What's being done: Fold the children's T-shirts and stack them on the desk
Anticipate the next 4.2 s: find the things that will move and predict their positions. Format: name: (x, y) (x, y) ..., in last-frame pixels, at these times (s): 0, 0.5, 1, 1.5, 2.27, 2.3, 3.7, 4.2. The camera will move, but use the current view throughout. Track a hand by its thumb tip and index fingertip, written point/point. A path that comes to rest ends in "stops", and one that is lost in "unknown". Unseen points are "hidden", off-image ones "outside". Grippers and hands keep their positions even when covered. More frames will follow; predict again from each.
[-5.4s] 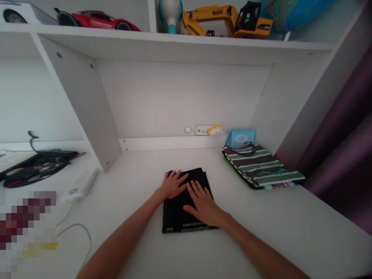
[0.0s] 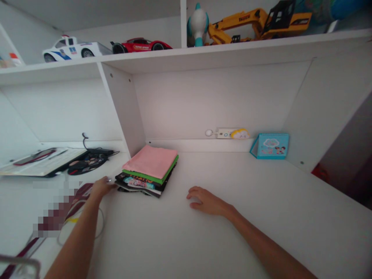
pink T-shirt: (151, 161) (151, 161) (151, 161) (154, 160) (207, 218) (207, 218) (264, 106) (250, 111)
white device with cable: (110, 182) (107, 177) (109, 174) (105, 178) stops
left hand: (116, 184)/(110, 183) (111, 182)/(101, 184) (111, 174)/(101, 167) (154, 162)/(154, 163) (204, 243)/(206, 216) (202, 239)/(206, 215) (148, 49)/(138, 42) (174, 97)/(170, 97)
right hand: (192, 205)/(187, 200) (194, 206)/(188, 200) (194, 207)/(187, 200) (194, 209)/(188, 201) (237, 182)/(227, 178) (237, 186)/(228, 179) outside (361, 61)/(360, 56)

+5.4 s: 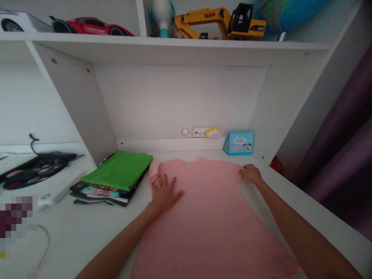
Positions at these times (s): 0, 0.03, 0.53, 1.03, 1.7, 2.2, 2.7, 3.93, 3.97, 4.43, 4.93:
pink T-shirt: (203, 217) (204, 216) (209, 210) (210, 209) (212, 208) (218, 200) stops
bright green T-shirt: (119, 170) (119, 170) (119, 170) (119, 170) (125, 168) (102, 178) (52, 203) (89, 240) stops
dark grey printed T-shirt: (105, 189) (105, 189) (105, 189) (105, 189) (105, 189) (105, 189) (124, 174) (91, 191) (91, 190) outside (41, 151)
black T-shirt with colorful print: hidden hidden hidden hidden hidden hidden hidden (135, 165) (135, 165) (82, 145) (102, 157)
white T-shirt with black stripes: hidden hidden hidden hidden hidden hidden hidden hidden hidden (112, 181) (126, 180)
left hand: (182, 191)/(175, 178) (182, 190)/(173, 177) (185, 181)/(179, 170) (175, 170)/(169, 164) (121, 157)/(119, 159) unknown
right hand: (244, 172)/(244, 172) (245, 171)/(244, 171) (216, 173)/(216, 166) (217, 172)/(220, 165) (218, 173)/(220, 166) (159, 167)/(158, 169) (122, 157)/(124, 157) (141, 163)/(144, 159) (141, 162)/(143, 159) (100, 134)/(95, 136) (137, 168)/(140, 164)

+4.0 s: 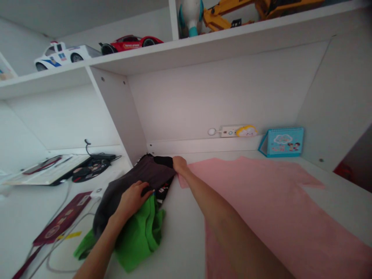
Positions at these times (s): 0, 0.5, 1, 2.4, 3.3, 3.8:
pink T-shirt: (264, 209) (264, 209) (264, 209) (264, 209) (253, 217) (253, 219)
bright green T-shirt: (137, 232) (137, 232) (137, 232) (133, 155) (143, 163) (143, 163)
dark grey printed T-shirt: (133, 186) (76, 151) (102, 151) hidden hidden hidden
black T-shirt with colorful print: (165, 164) (126, 147) (139, 157) (167, 151) (177, 153) (177, 153)
white T-shirt with black stripes: hidden (153, 180) (159, 178) (160, 178) (164, 177) (164, 177)
left hand: (152, 189)/(150, 186) (111, 150)/(114, 146) (143, 132)/(138, 125) (152, 143)/(150, 137) (219, 198)/(215, 181) (223, 180)/(213, 167)
right hand: (170, 162)/(172, 158) (140, 137)/(137, 138) (168, 167)/(170, 163) (161, 140)/(159, 139) (288, 211)/(280, 194) (260, 174)/(257, 166)

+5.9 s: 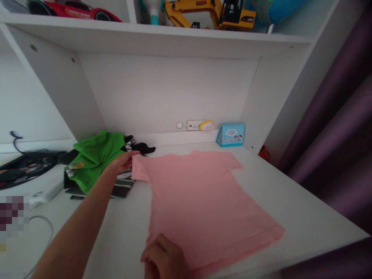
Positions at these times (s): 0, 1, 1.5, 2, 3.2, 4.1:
pink T-shirt: (198, 201) (214, 198) (211, 204) (207, 203) (211, 203) (213, 200)

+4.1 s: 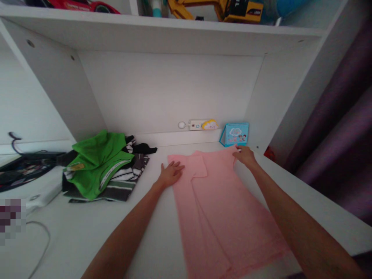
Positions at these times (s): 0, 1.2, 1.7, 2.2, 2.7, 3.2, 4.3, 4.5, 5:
pink T-shirt: (220, 203) (209, 214) (206, 209) (205, 214) (206, 216) (204, 232) (197, 192) (196, 193) (198, 189)
left hand: (182, 172)/(185, 167) (185, 163)/(187, 160) (209, 168)/(201, 157) (220, 184)/(217, 173) outside/(213, 273) outside (181, 171)/(179, 161) (190, 179)/(184, 168) (176, 171)/(174, 168)
right hand: (234, 148)/(235, 147) (256, 226)/(240, 220) (237, 246)/(229, 213) (246, 275)/(236, 245) outside/(242, 250) (273, 277)/(257, 272) (203, 169)/(203, 160) (195, 176)/(196, 166) (210, 168)/(208, 163)

